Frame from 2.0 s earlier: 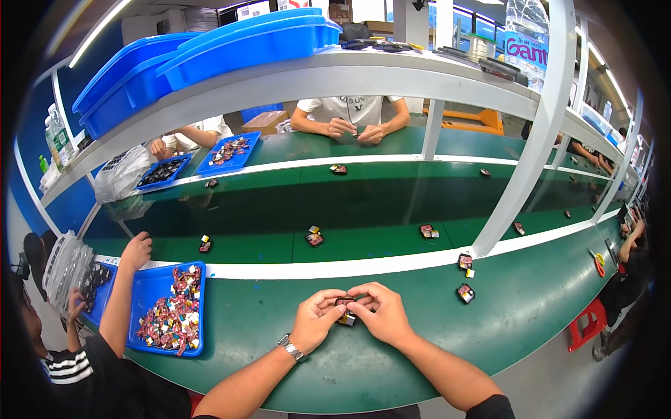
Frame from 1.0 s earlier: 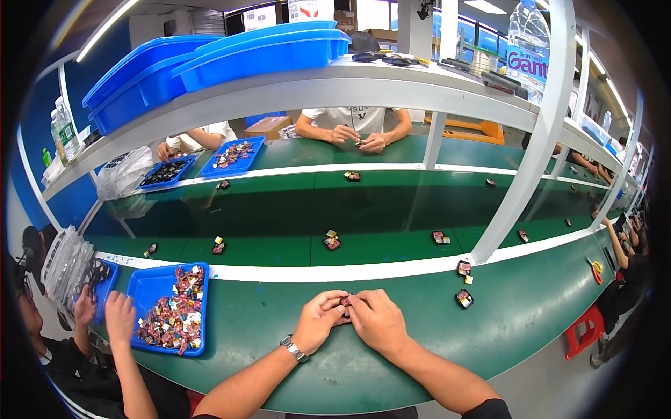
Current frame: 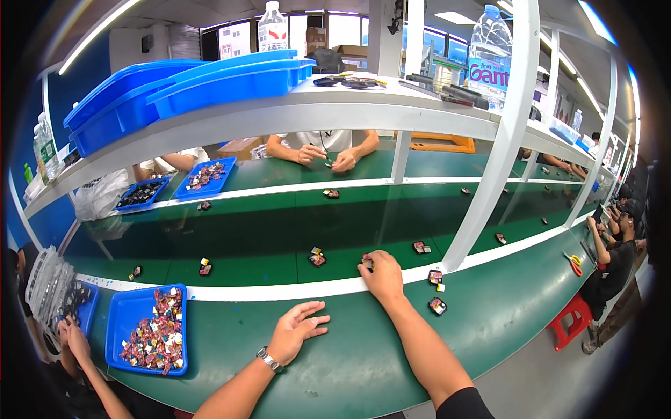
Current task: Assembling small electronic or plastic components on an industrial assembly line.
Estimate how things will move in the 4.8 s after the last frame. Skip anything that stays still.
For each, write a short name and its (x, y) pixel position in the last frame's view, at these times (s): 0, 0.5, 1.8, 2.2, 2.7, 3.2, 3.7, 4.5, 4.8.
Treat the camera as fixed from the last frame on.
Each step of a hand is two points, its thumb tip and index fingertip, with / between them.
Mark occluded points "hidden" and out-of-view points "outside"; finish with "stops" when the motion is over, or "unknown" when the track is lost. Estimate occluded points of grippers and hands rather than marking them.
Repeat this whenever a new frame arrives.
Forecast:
small black module with red circuit board: (317, 258) (317, 258) (339, 256) (323, 301) (316, 325) (319, 323) stops
left hand: (314, 320)/(317, 304) (318, 322)/(325, 310) (312, 321)/(320, 313) (293, 300)/(309, 305) (308, 314)/(322, 311) (313, 316)/(321, 309) (319, 329)/(324, 312) (313, 322)/(322, 313) (314, 321)/(320, 310)
right hand: (362, 268)/(368, 258) (419, 251)/(429, 240) (341, 261)/(356, 246) (330, 311)/(329, 284) (326, 328)/(322, 312) (328, 322)/(326, 315) (326, 326)/(325, 322) stops

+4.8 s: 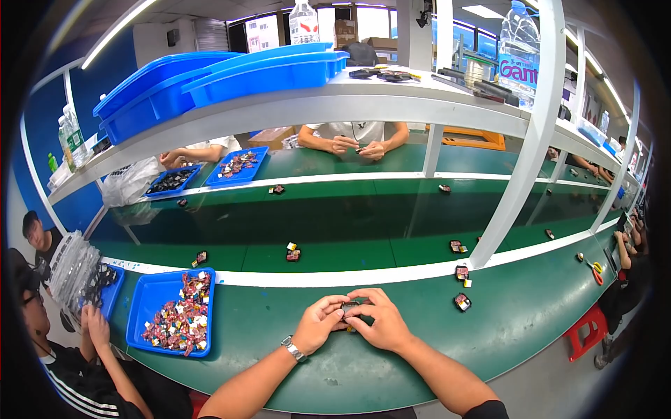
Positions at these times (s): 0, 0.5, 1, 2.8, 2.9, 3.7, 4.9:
small black module with red circuit board: (349, 312) (351, 315) (349, 314) (337, 312) (337, 311) (343, 313) (367, 280)
left hand: (341, 310)/(348, 300) (340, 311)/(348, 301) (339, 310)/(347, 302) (337, 309)/(343, 300) (337, 310)/(343, 300) (340, 311)/(346, 301) (332, 300)/(336, 290)
right hand: (352, 319)/(349, 312) (351, 320)/(349, 314) (351, 321)/(349, 312) (352, 316)/(350, 310) (352, 316)/(350, 310) (353, 317)/(353, 310) (371, 277)/(374, 268)

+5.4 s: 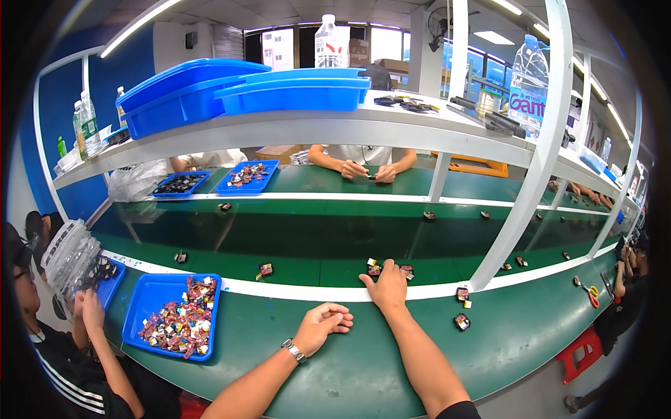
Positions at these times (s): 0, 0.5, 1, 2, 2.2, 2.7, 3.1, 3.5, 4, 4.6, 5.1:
small black module with red circuit board: (374, 269) (358, 321) (357, 328) (366, 329) (365, 327) (365, 329) (368, 329) (366, 326) (361, 320) stops
left hand: (341, 316)/(347, 312) (329, 304)/(346, 313) (346, 319)/(357, 317) (344, 322)/(351, 317) (345, 323)/(353, 317) (349, 333)/(356, 320) (346, 328)/(353, 319) stops
right hand: (367, 278)/(386, 268) (361, 322)/(369, 304) (356, 330)/(359, 318) (362, 337)/(361, 331) (360, 336)/(357, 331) (359, 333)/(358, 330) (356, 336)/(354, 330) (353, 334)/(351, 326) stops

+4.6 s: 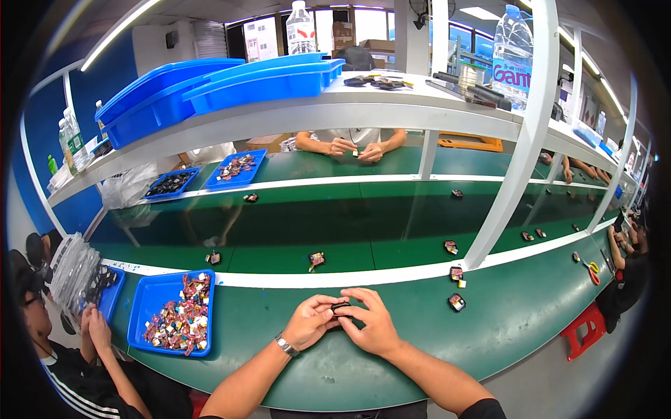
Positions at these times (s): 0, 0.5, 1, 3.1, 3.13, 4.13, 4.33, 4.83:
small black module with red circuit board: (342, 308) (337, 305) (333, 305) (401, 251) (404, 248) (413, 252) stops
small black module with red circuit board: (317, 259) (317, 259) (317, 259) (317, 259) (317, 259) (338, 320) (342, 319) (336, 313)
left hand: (330, 311)/(334, 302) (332, 311)/(334, 301) (332, 309)/(337, 298) (334, 304)/(338, 295) (335, 305)/(339, 296) (332, 304)/(342, 306) (341, 311)/(351, 309) (339, 312)/(346, 298)
right hand: (343, 319)/(338, 310) (343, 319)/(338, 310) (343, 318)/(338, 308) (403, 246)/(404, 244) (410, 241)/(412, 239) (350, 327)/(348, 292) (353, 325)/(352, 297) (351, 320)/(349, 312)

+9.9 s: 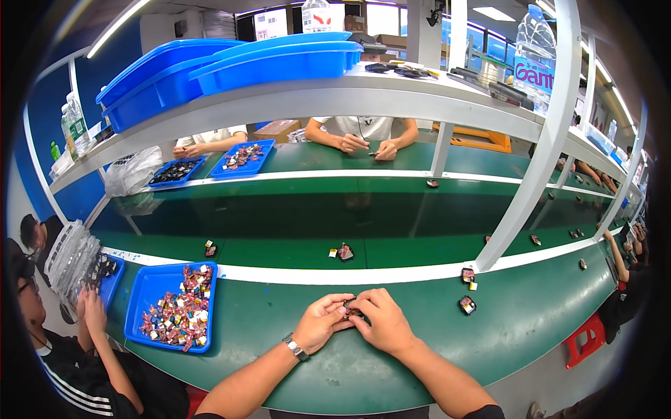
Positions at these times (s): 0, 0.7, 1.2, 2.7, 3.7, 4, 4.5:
small black module with red circuit board: (350, 310) (353, 312) (355, 312) (420, 244) (440, 247) stops
small black module with red circuit board: (344, 252) (344, 252) (344, 252) (344, 252) (349, 326) (347, 322) (353, 318)
right hand: (357, 315)/(355, 306) (362, 317)/(357, 309) (361, 315)/(357, 310) (417, 248)/(420, 240) (360, 325)/(357, 286) (362, 325)/(357, 314) (357, 323)/(357, 317)

